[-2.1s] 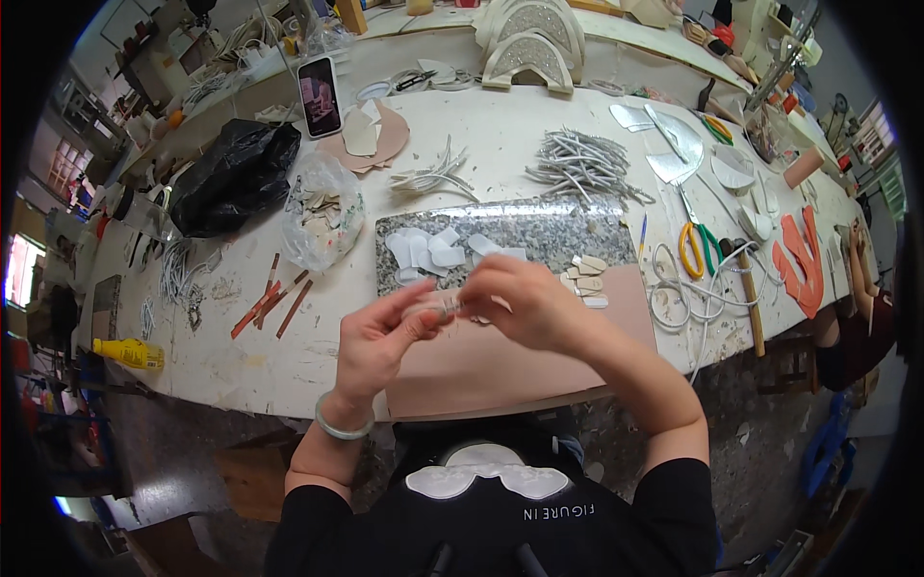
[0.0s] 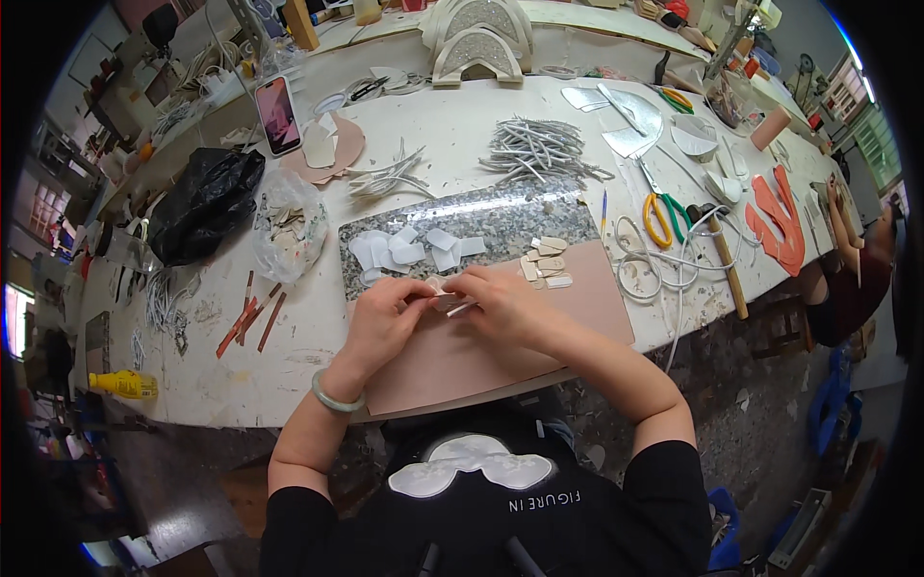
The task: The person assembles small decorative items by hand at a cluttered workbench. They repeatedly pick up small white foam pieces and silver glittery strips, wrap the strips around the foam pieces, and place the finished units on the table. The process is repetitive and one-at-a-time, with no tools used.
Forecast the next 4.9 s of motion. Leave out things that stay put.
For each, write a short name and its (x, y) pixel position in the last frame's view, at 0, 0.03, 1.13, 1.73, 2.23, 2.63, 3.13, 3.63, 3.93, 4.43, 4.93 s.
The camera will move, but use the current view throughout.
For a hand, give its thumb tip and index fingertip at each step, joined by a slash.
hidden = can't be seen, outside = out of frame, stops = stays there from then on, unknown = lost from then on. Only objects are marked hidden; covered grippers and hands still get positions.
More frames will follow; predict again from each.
silver glittery strip: (459, 310) (458, 308) (433, 340) (442, 319) (447, 330) (518, 320) (482, 369) (458, 308) (448, 330) (447, 340) (445, 338)
small beige adhesive tab: (443, 299) (442, 299) (408, 295) (419, 313) (425, 314) (423, 308) (440, 332) (426, 325) (437, 333) stops
left hand: (428, 305)/(429, 292) (426, 304)/(428, 293) (393, 303)/(406, 293) (401, 319)/(412, 308) (416, 323)/(426, 313) (401, 319)/(410, 310) (428, 338)/(445, 314) (415, 331)/(422, 319) (423, 339)/(430, 325) stops
right hand: (461, 307)/(457, 297) (459, 307)/(455, 297) (441, 331)/(427, 314) (442, 316)/(431, 300) (446, 334)/(430, 308) (498, 293)/(499, 307) (479, 339)/(453, 330) (472, 324)/(459, 308) (463, 336)/(458, 334) (459, 343)/(457, 341) (454, 345)/(453, 341)

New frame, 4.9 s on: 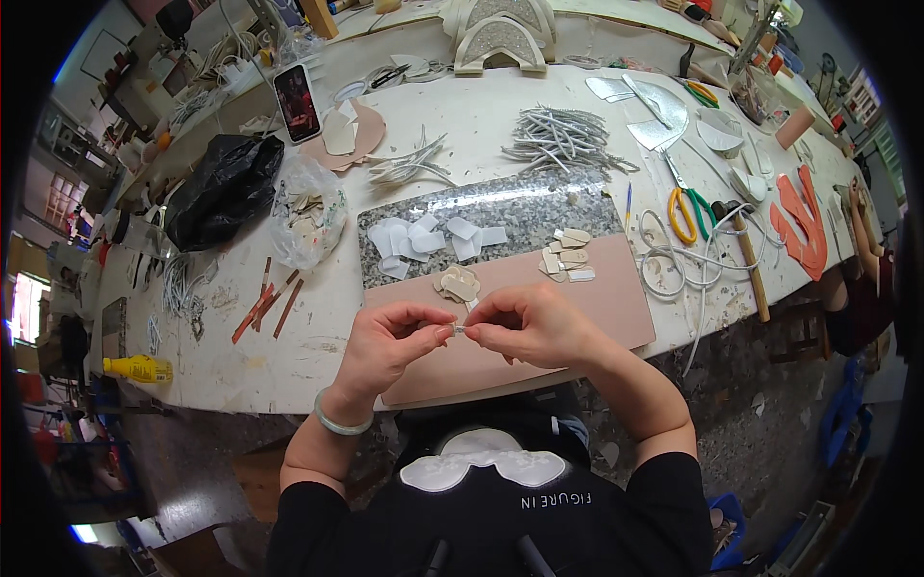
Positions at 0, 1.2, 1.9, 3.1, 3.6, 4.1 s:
silver glittery strip: (462, 329) (459, 368) (462, 352) (472, 331) (469, 329) (439, 289)
small beige adhesive tab: (456, 330) (440, 370) (452, 358) (459, 335) hidden hidden
small white foam piece: hidden hidden (440, 298) (456, 335) (458, 335) (427, 292)
left hand: (442, 332)/(449, 316) (433, 255)/(431, 233) (428, 287)/(437, 279) (445, 335)/(457, 315) (446, 332)/(455, 311) (418, 296)/(423, 266)
right hand: (472, 336)/(471, 332) (471, 380)/(469, 369) (491, 347)/(465, 333) (483, 336)/(490, 326) (480, 333)/(487, 323) (449, 288)/(452, 278)

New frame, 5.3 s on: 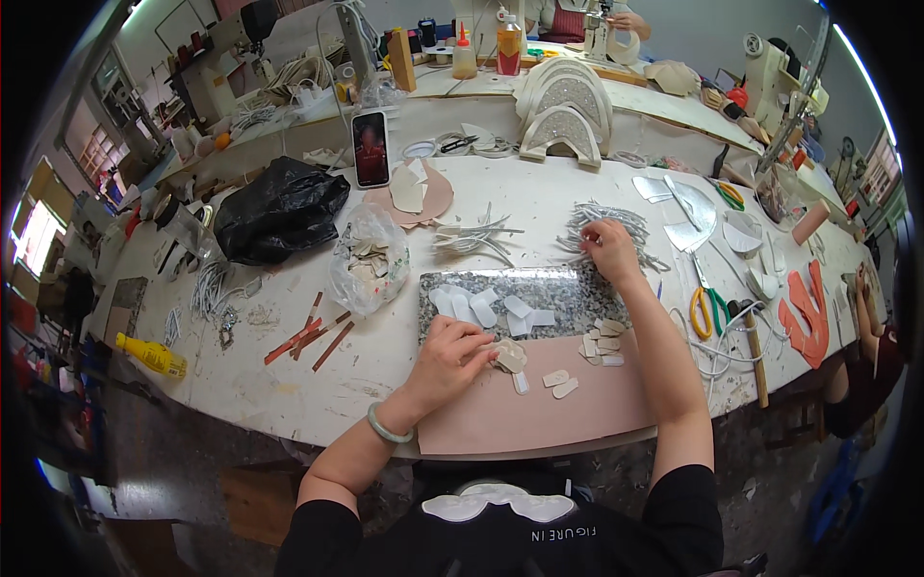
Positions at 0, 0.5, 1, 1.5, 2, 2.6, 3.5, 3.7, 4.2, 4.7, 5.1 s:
silver glittery strip: hidden (594, 270) (599, 359) (557, 373) (589, 375) (571, 411) (519, 391) (516, 387) (508, 396) stops
small beige adhesive tab: hidden hidden (556, 363) (538, 367) (525, 369) (517, 386) (498, 387) (496, 392) (499, 398) stops
left hand: (490, 355)/(490, 339) (509, 366)/(511, 351) (550, 371)/(551, 360) (529, 371)/(538, 372) (502, 371)/(514, 370) (497, 393)/(512, 391) (487, 387)/(492, 379) (486, 393)/(489, 386) stops
right hand: (586, 245)/(584, 228) (578, 278)/(578, 266) (583, 365)/(587, 351) (560, 373)/(551, 356) (555, 374)/(550, 367) (542, 399)/(539, 387) (533, 394)/(524, 380) (532, 388)/(525, 385) (524, 395)/(520, 397) (523, 395)/(518, 398) (518, 401)/(514, 401)

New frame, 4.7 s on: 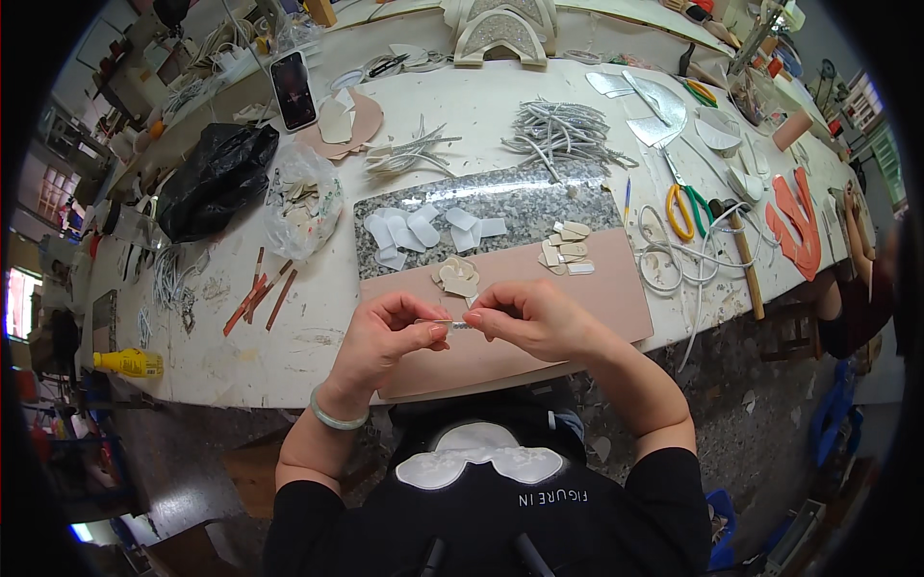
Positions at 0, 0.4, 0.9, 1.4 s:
silver glittery strip: (459, 325) (455, 322) (473, 344) (497, 294)
small beige adhesive tab: (453, 326) (452, 325) (453, 343) (477, 286)
left hand: (438, 327)/(436, 319) (437, 327)/(434, 317) (437, 303)/(446, 288) (459, 214)/(464, 202)
right hand: (474, 318)/(473, 322) (468, 326)/(467, 326) (477, 350)/(483, 341) (510, 300)/(500, 298)

